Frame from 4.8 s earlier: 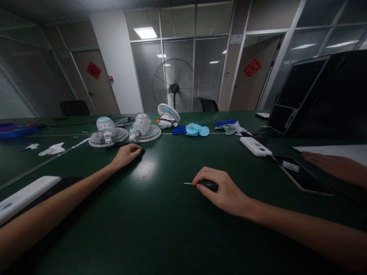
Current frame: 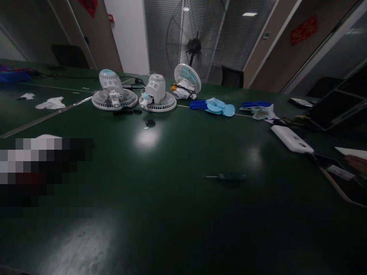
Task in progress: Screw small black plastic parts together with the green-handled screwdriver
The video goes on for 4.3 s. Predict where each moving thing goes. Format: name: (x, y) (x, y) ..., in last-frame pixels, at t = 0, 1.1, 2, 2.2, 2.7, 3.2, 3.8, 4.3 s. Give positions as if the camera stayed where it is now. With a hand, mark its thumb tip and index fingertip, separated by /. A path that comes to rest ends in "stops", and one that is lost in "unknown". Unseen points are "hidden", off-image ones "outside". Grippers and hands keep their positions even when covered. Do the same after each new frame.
green-handled screwdriver: (227, 177) (227, 177) (227, 177) (221, 166) (229, 157) (238, 152) stops
small black plastic part with green tip: (150, 124) (150, 124) (150, 124) (151, 122) (173, 143) (203, 172) (208, 171) (210, 173)

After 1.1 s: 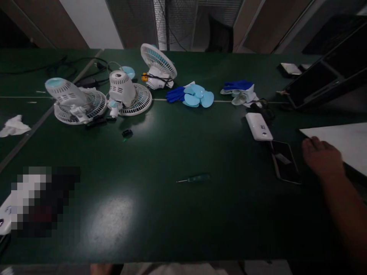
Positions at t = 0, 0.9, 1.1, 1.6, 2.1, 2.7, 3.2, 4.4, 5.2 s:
green-handled screwdriver: (195, 179) (195, 179) (192, 170) (197, 163) (204, 159) (205, 158) (204, 157) (197, 167) (201, 159)
small black plastic part with green tip: (127, 134) (127, 134) (128, 132) (153, 151) (180, 172) (183, 173) (185, 174) (172, 164) (173, 161)
right hand: (310, 140)/(305, 148) (224, 201)/(218, 187) (196, 177)/(190, 167) (199, 171)/(194, 163) (206, 167)/(202, 159) (206, 164)/(202, 158) (206, 162)/(203, 158) (199, 170)/(190, 164) (202, 164)/(197, 157)

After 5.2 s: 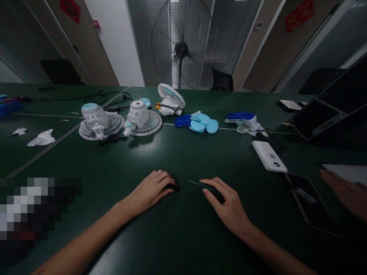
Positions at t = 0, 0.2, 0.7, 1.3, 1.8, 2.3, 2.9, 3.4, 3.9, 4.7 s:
small black plastic part with green tip: (174, 187) (153, 163) (148, 161) (149, 160) (150, 160) (151, 158) (151, 158) (151, 157) (151, 157) (155, 162)
left hand: (170, 190)/(174, 186) (151, 165)/(154, 162) (142, 162)/(140, 163) (143, 163)/(141, 162) (149, 157)/(148, 157) (149, 157)/(151, 155) (151, 166)/(149, 163) (145, 160)/(148, 157) (146, 158)/(149, 154) (152, 164)/(156, 160)

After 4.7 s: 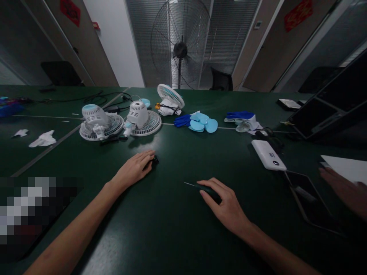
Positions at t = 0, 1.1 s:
small black plastic part with green tip: (155, 161) (176, 194)
left hand: (152, 164)/(155, 160) (176, 198)/(180, 193)
right hand: (203, 192)/(197, 185) (204, 198)/(195, 192)

